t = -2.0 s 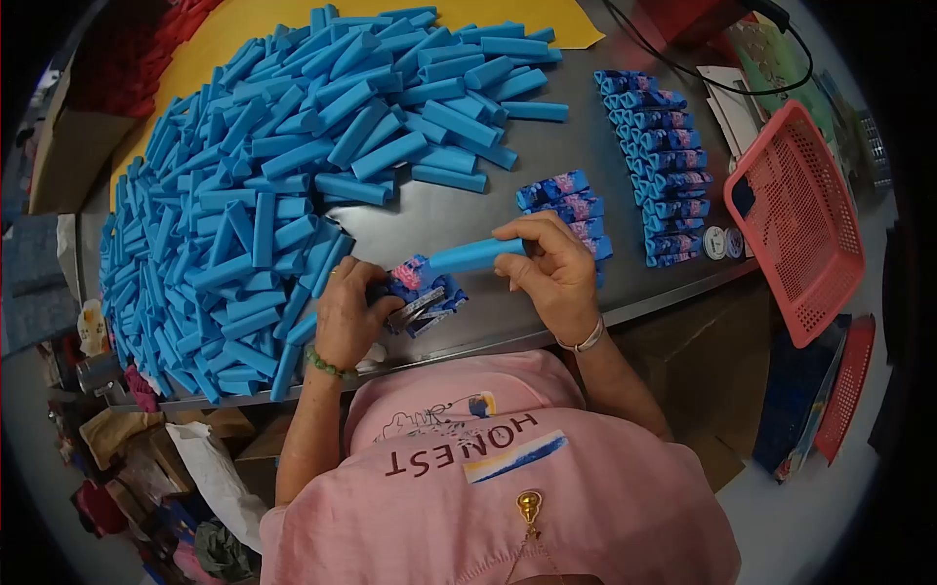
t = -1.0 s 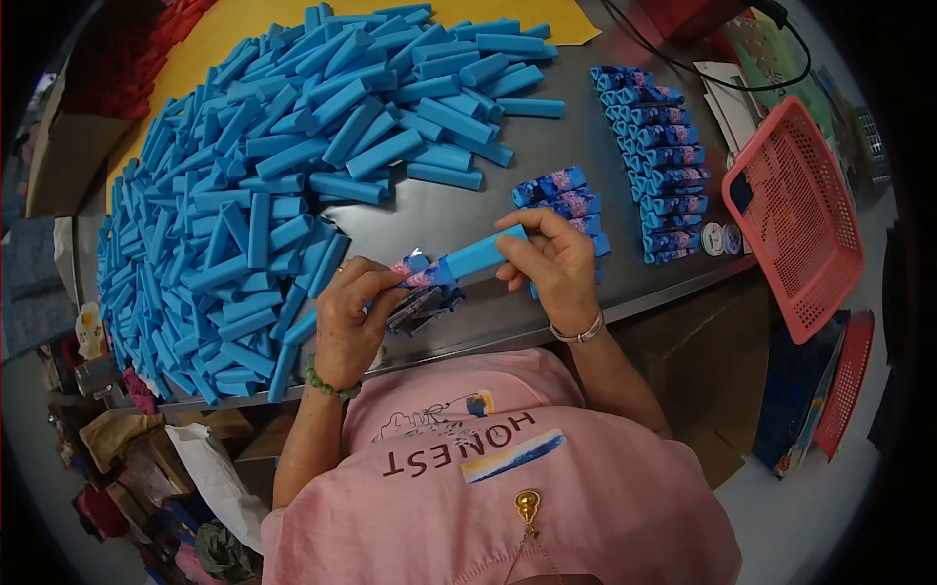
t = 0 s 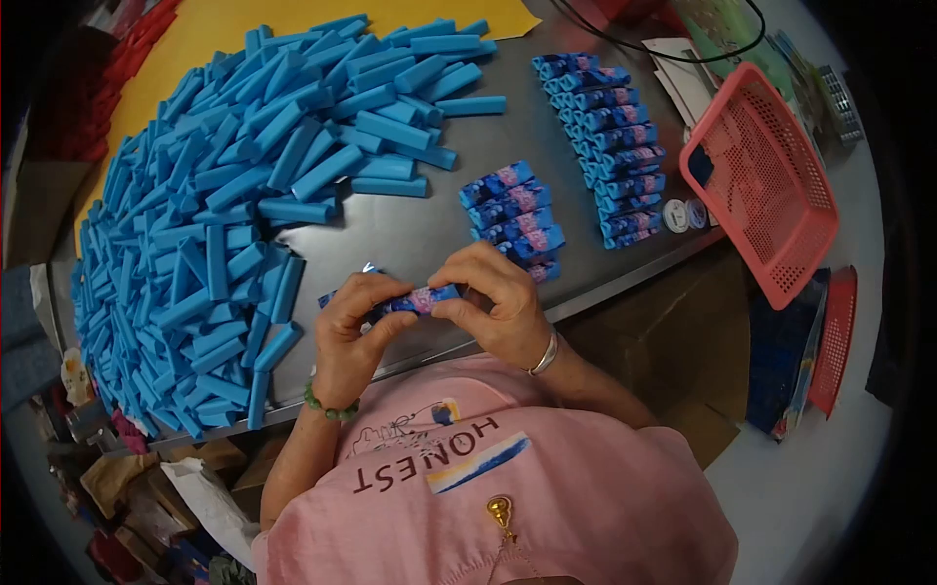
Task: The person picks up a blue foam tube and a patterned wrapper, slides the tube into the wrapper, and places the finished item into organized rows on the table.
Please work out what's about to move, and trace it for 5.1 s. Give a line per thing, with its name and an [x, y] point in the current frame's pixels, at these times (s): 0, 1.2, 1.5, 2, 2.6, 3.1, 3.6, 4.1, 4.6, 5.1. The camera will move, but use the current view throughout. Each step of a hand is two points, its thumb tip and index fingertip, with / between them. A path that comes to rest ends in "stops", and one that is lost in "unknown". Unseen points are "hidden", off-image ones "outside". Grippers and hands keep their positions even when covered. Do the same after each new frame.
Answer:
blue foam tube: [414, 300] [537, 270] [537, 270] [537, 270] [537, 270] [537, 270] hidden hidden hidden hidden
blue and pink patterned wrapper: [414, 300] [537, 270] [537, 270] [537, 270] [537, 270] [537, 270] hidden hidden hidden hidden
blue foam tube: [294, 211] [294, 211] [294, 211] [289, 207] [317, 241] [384, 278] [413, 269] [424, 266] [427, 266] [406, 274]
blue and pink patterned wrapper: hidden hidden hidden hidden hidden hidden [350, 290] [353, 286] [357, 288] [376, 291]
left hand: [412, 323]/[407, 292] [490, 300]/[477, 289] [487, 292]/[476, 277] [342, 226]/[345, 215] [310, 262]/[290, 233] [375, 306]/[366, 270] [341, 313]/[330, 295] [333, 303]/[332, 296] [335, 309]/[335, 303] [379, 311]/[378, 282]
right hand: [439, 311]/[438, 284] [578, 246]/[582, 205] [568, 204]/[555, 166] [608, 208]/[582, 177] [419, 266]/[407, 249] [408, 279]/[397, 262] [436, 273]/[431, 251] [451, 264]/[444, 242] [456, 247]/[447, 232] [436, 249]/[417, 238]

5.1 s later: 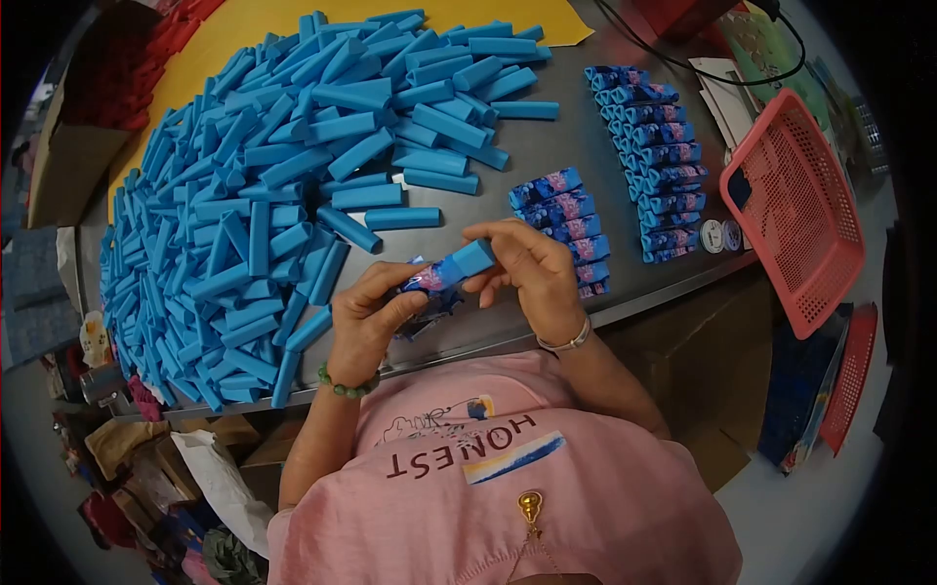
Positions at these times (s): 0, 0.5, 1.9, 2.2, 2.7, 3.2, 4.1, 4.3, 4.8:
blue foam tube: [455, 268] [441, 282] [546, 186] [546, 186] [546, 186] [546, 186] hidden hidden hidden
blue and pink patterned wrapper: [425, 281] [440, 282] [546, 186] [546, 186] [546, 186] [546, 186] hidden hidden hidden
blue foam tube: [524, 110] [524, 110] [524, 110] [525, 113] [445, 247] [415, 269] [469, 247] [464, 252] [471, 254]
left hand: [425, 301]/[427, 273] [433, 305]/[435, 272] [437, 204]/[450, 188] [428, 214]/[444, 181] [438, 278]/[441, 236] [392, 297]/[404, 266] [381, 283]/[377, 280] [395, 289]/[394, 289] [399, 288]/[402, 276]
right hand: [489, 246]/[470, 233] [478, 264]/[458, 251] [548, 130]/[550, 114] [547, 120]/[551, 105] [448, 274]/[445, 223] [447, 279]/[428, 240] [495, 244]/[494, 224] stops

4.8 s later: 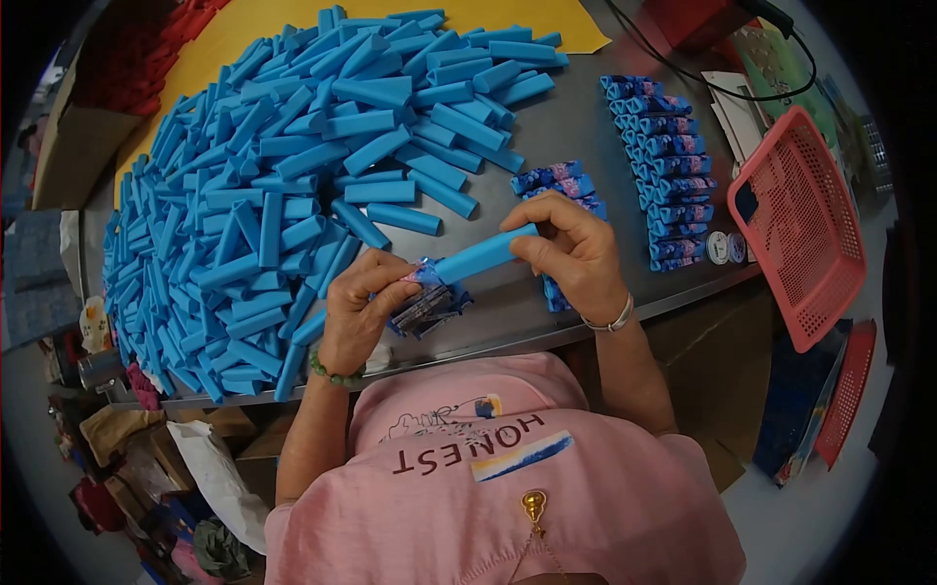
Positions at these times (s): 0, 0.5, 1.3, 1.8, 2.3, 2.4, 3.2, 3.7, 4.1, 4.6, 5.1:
blue foam tube: [486, 254] [474, 252] [440, 275] [442, 273] [573, 140] [563, 146] [538, 158] stops
blue and pink patterned wrapper: [420, 273] [417, 269] [434, 276] [442, 273] [573, 140] [563, 146] [538, 158] stops
blue foam tube: [526, 89] [526, 89] [526, 89] [526, 89] [526, 89] [526, 89] [526, 103] [497, 171] [437, 242] [475, 244] [477, 261]
left hand: [413, 285]/[417, 273] [423, 286]/[424, 260] [446, 298]/[440, 263] [461, 293]/[455, 258] [495, 162]/[521, 141] [494, 155]/[509, 144] [384, 219]/[402, 200] [455, 215]/[449, 154] [423, 270]/[437, 236] [401, 309]/[390, 297] [391, 288]/[386, 283]
right hand: [513, 246]/[510, 228] [495, 244]/[490, 227] [473, 257]/[459, 248] [476, 264]/[471, 237] [595, 134]/[596, 127] [586, 140]/[584, 130] [551, 107]/[541, 92] [510, 183]/[512, 147] [451, 251]/[436, 194] [499, 242]/[501, 223] [504, 249]/[502, 232]

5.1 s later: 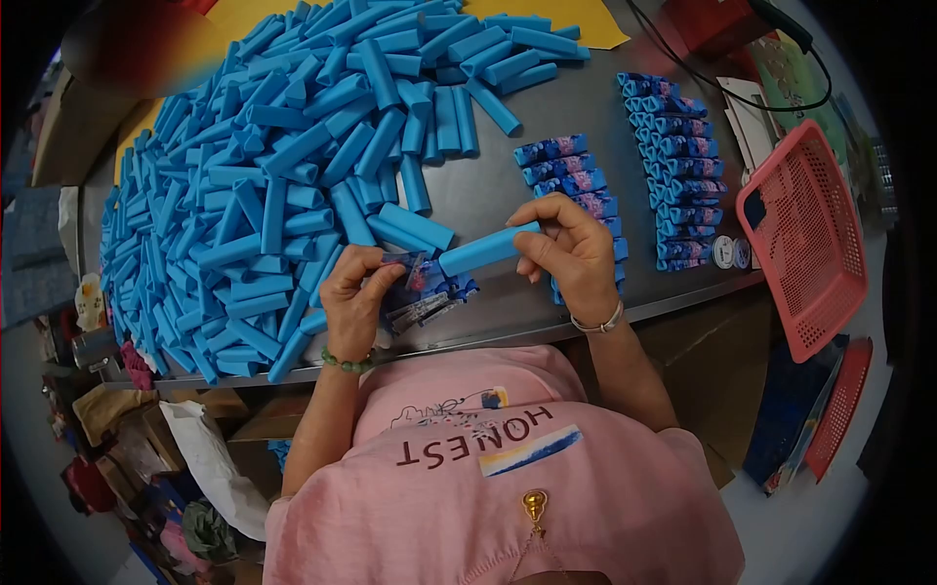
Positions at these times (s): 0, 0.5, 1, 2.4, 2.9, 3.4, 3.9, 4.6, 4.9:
blue foam tube: [489, 249] [490, 241] [456, 250] [569, 186] stops
blue and pink patterned wrapper: [408, 265] [425, 267] [431, 260] [569, 186] stops
blue foam tube: [493, 107] [493, 107] [493, 107] [493, 107] [503, 120] [479, 231] [493, 239] [494, 242] [462, 251]
blue and pink patterned wrapper: hidden hidden hidden hidden hidden [414, 264] [417, 265] [435, 266] [447, 258]
left hand: [396, 272]/[391, 267] [426, 281]/[428, 269] [454, 272]/[441, 241] [445, 190]/[457, 162] [495, 125]/[509, 117] [448, 263]/[424, 228] [402, 286]/[397, 277] [426, 284]/[426, 274] [444, 276]/[448, 249]
right hand: [517, 237]/[516, 220] [517, 219]/[516, 207] [476, 235]/[478, 218] [598, 183]/[596, 172] [596, 186]/[596, 175] [490, 238]/[494, 206] [515, 240]/[512, 212] [529, 225]/[518, 205] [494, 237]/[482, 216]

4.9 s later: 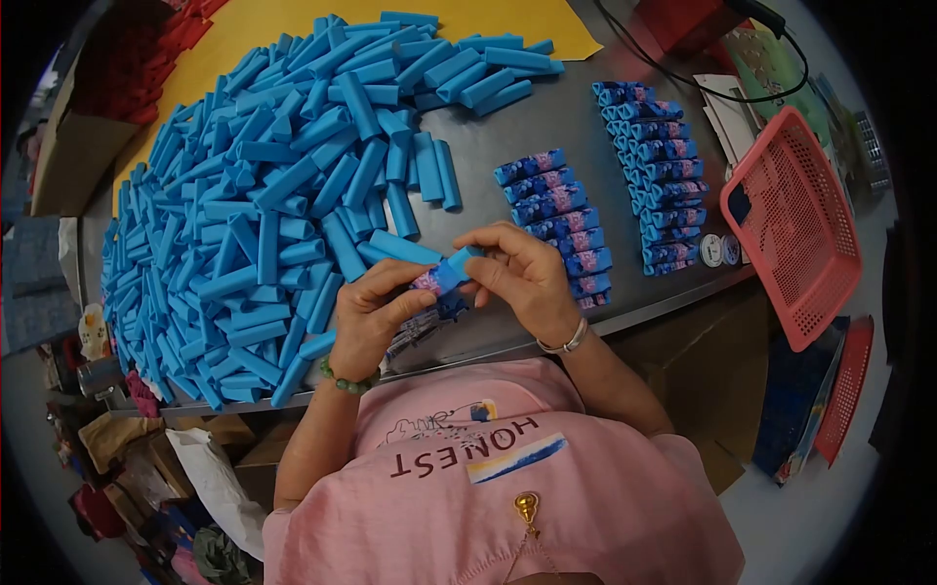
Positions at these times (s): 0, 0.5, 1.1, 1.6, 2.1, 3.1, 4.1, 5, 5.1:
blue foam tube: [445, 273] [438, 280] [543, 184] [543, 182] [543, 182] [543, 182] [543, 182] hidden hidden
blue and pink patterned wrapper: [432, 281] [438, 280] [543, 184] [543, 182] [543, 182] [543, 182] [543, 182] hidden hidden
blue foam tube: [427, 167] [427, 167] [437, 156] [470, 198] [430, 267] [467, 260] [449, 270] [528, 163] [542, 162]
blue and pink patterned wrapper: hidden hidden hidden hidden hidden [409, 291] [432, 278] [527, 164] [540, 162]
left hand: [430, 298]/[432, 272] [439, 296]/[438, 265] [429, 215]/[448, 191] [443, 224]/[459, 195] [417, 295]/[411, 266] [392, 311]/[384, 301] [431, 301]/[430, 272] [438, 250]/[431, 204] [432, 251]/[431, 208]
right hand: [474, 259]/[462, 239] [471, 266]/[456, 253] [575, 180]/[569, 170] [535, 222]/[530, 207] [463, 261]/[451, 240] [492, 261]/[486, 237] [472, 263]/[461, 245] [552, 159]/[551, 151] [563, 156]/[560, 148]

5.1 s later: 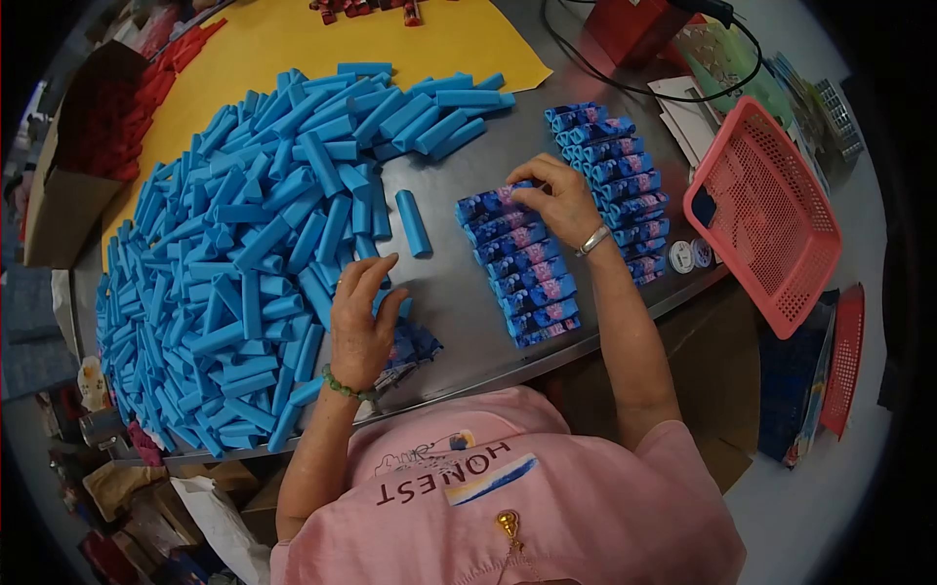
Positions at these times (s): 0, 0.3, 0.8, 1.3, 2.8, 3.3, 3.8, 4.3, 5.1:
blue foam tube: [413, 224] [412, 216] [392, 281] [389, 331] [427, 305] [400, 327] [404, 319] [478, 188] [478, 178]
blue and pink patterned wrapper: hidden hidden hidden hidden [393, 324] [400, 326] [404, 319] [478, 188] [478, 178]
left hand: [399, 298]/[393, 259] [410, 251]/[428, 228] [392, 294]/[381, 262] [394, 346]/[386, 311] [387, 345]/[382, 320] [405, 346]/[400, 313] [411, 336]/[401, 302] [399, 246]/[396, 212] [400, 164]/[402, 145]
right hand: [515, 191]/[512, 184] [519, 197]/[511, 185] [465, 274]/[458, 258] [405, 338]/[392, 307] [447, 296]/[440, 280] [430, 301]/[414, 299] [424, 313]/[413, 294] [494, 173]/[495, 172] [481, 208]/[477, 199]

